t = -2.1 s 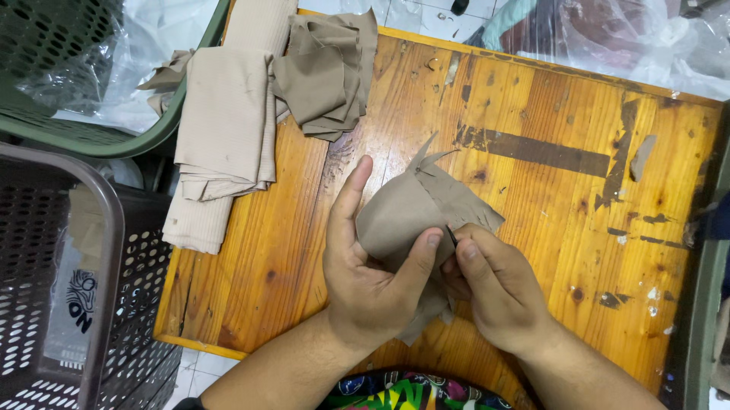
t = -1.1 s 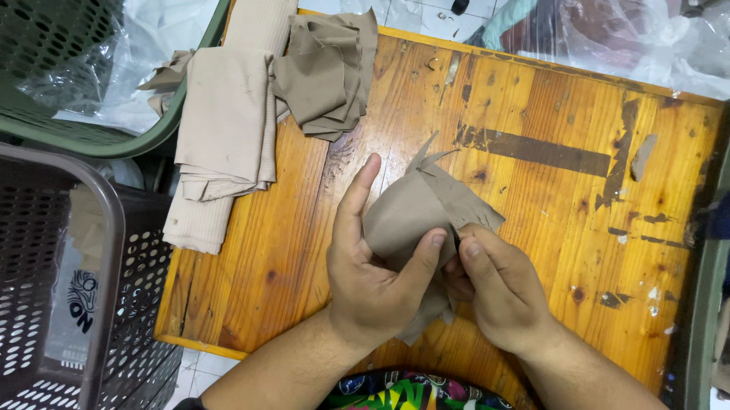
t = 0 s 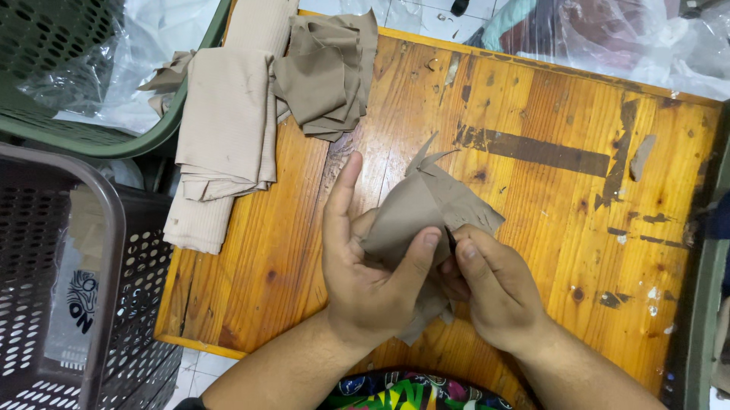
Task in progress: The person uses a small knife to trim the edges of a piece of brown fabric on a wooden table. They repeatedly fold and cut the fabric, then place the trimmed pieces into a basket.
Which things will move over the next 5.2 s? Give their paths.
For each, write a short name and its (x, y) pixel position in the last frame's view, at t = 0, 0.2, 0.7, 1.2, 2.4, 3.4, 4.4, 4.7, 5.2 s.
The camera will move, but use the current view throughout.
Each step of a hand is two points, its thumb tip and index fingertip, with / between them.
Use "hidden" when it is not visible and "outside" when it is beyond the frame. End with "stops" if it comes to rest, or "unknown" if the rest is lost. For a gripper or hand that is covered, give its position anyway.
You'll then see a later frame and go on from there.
left hand: (429, 233)/(357, 156) (425, 229)/(352, 158) (430, 234)/(361, 162) (428, 233)/(360, 161) (438, 237)/(368, 167) (431, 234)/(365, 168) (427, 231)/(368, 165) (426, 232)/(373, 169) (428, 233)/(377, 170)

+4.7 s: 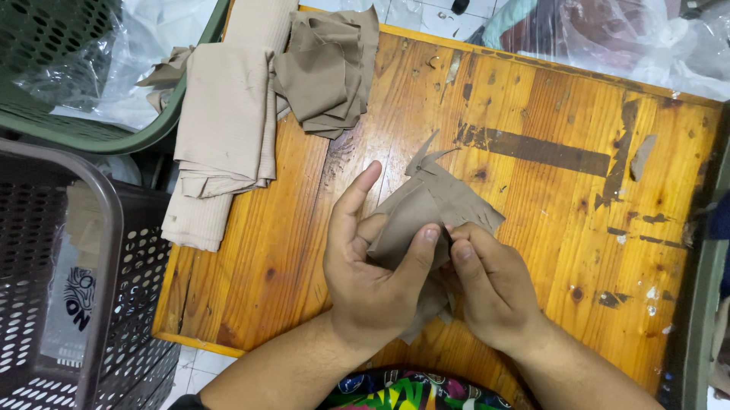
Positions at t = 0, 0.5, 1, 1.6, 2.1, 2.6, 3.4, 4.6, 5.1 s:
small rectangular brown fabric piece: (407, 231) (408, 229) (408, 229) (413, 230) (415, 232) (418, 237) stops
left hand: (428, 231)/(374, 166) (429, 231)/(378, 168) (431, 231)/(384, 172) (436, 236)/(392, 176) (439, 232)/(391, 174) (431, 229)/(389, 169) (439, 233)/(403, 177) (425, 221)/(425, 210) (430, 221)/(432, 224)
right hand: (460, 246)/(448, 266) (457, 246)/(448, 262) (460, 243)/(447, 263) (459, 250)/(443, 251) (460, 246)/(448, 258) (460, 251)/(449, 249) (462, 251)/(452, 246) (461, 246)/(454, 257) (461, 248)/(453, 244)

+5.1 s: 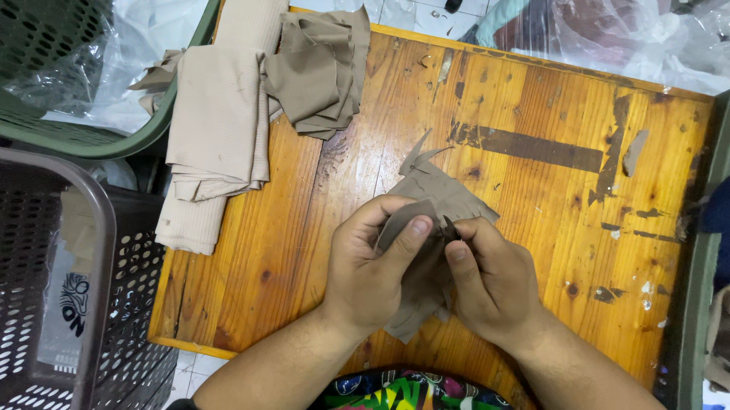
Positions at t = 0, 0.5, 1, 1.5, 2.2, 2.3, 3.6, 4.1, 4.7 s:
left hand: (423, 221)/(426, 224) (430, 227)/(435, 225) (434, 229)/(436, 232) (433, 229)/(438, 233) (423, 227)/(427, 224) (425, 228)/(429, 224) (427, 231)/(429, 226) (433, 235)/(437, 232) (433, 234)/(437, 232)

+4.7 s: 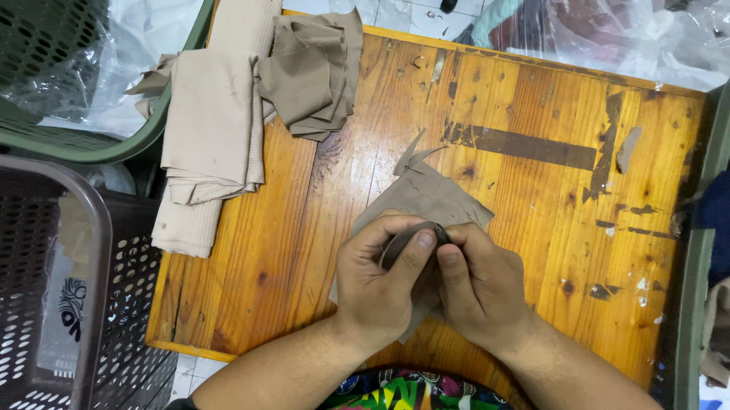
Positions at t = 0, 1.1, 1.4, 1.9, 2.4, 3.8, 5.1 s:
black thread snips: (441, 237) (442, 237) (442, 236) (450, 229) (480, 221) (444, 226) (442, 231)
small rectangular brown fabric piece: (413, 245) (412, 246) (413, 245) (416, 245) (418, 247) (399, 238) (403, 241)
left hand: (425, 234)/(429, 231) (427, 236)/(431, 233) (428, 236)/(432, 236) (427, 234)/(428, 231) (435, 222)/(434, 219) (413, 227)/(420, 226) (420, 229)/(426, 227)
right hand: (448, 249)/(439, 247) (448, 252)/(437, 247) (445, 251)/(437, 246) (460, 236)/(448, 246) (449, 224)/(450, 213) (445, 246)/(439, 233) (445, 246)/(433, 239)

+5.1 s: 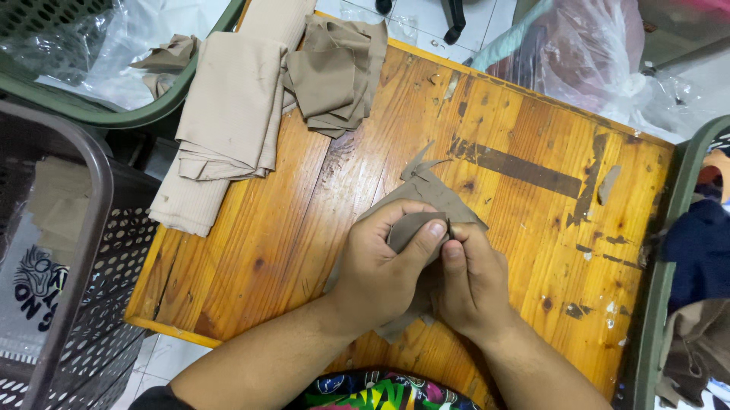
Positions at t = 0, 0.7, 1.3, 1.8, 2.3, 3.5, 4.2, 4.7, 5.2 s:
black thread snips: (449, 232) (452, 248) (450, 245) (453, 238) (470, 268) (588, 205) (488, 214) (443, 195) (389, 30)
small rectangular brown fabric piece: (417, 235) (416, 253) (416, 252) (418, 250) (411, 245) (465, 270) (465, 257) (369, 231) (316, 72)
left hand: (437, 224)/(440, 224) (442, 227)/(447, 229) (445, 226)/(444, 233) (443, 225)/(447, 230) (381, 175)/(393, 182) (464, 284)/(467, 273) (410, 258)/(453, 278) (320, 201)/(338, 152) (303, 95)/(296, 65)
right hand: (453, 245)/(439, 240) (466, 246)/(429, 257) (465, 245)/(430, 258) (465, 237)/(435, 252) (419, 297)/(460, 275) (505, 213)/(567, 222) (427, 260)/(462, 242) (385, 216)/(424, 203) (344, 60)/(379, 50)

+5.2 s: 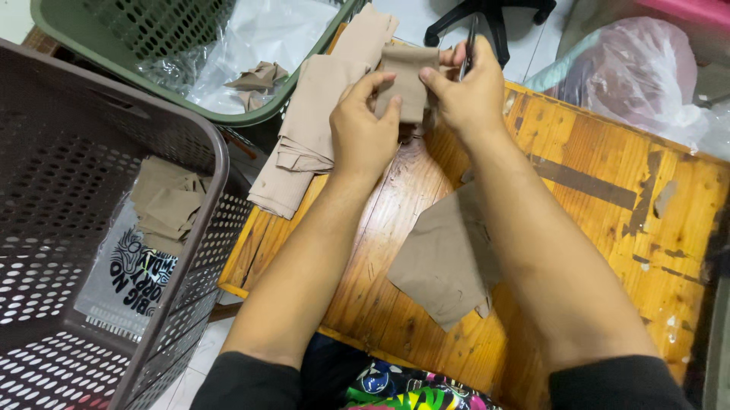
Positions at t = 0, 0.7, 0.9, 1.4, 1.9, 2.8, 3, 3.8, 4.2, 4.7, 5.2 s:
black thread snips: (469, 49) (413, 81) (414, 85) (553, 203) (678, 224) (629, 231) (631, 236) (617, 218) (641, 210) (538, 284) (600, 235)
small rectangular brown fabric piece: (405, 82) (392, 86) (396, 85) (414, 98) stops
larger irregular brown fabric piece: (447, 253) (447, 253) (447, 253) (469, 251) (564, 182) (524, 203) (543, 221) (510, 199) (520, 207) (513, 229) (475, 240)
left hand: (394, 99)/(392, 75) (421, 142)/(410, 96) (419, 149)/(411, 100) (459, 225)/(453, 209) (547, 201)/(591, 184) (515, 168)/(532, 148) (597, 238)/(596, 182) (507, 145)/(549, 159) (492, 153)/(512, 154) (493, 147)/(504, 132) (447, 276)/(462, 252)
right hand: (427, 74)/(459, 65) (425, 100)/(407, 79) (425, 104)/(403, 69) (529, 213)/(538, 196) (638, 201)/(655, 200) (591, 228)/(603, 212) (603, 238)/(612, 193) (579, 211)/(590, 223) (613, 197)/(612, 189) (543, 272)/(521, 254) (594, 248)/(617, 223)

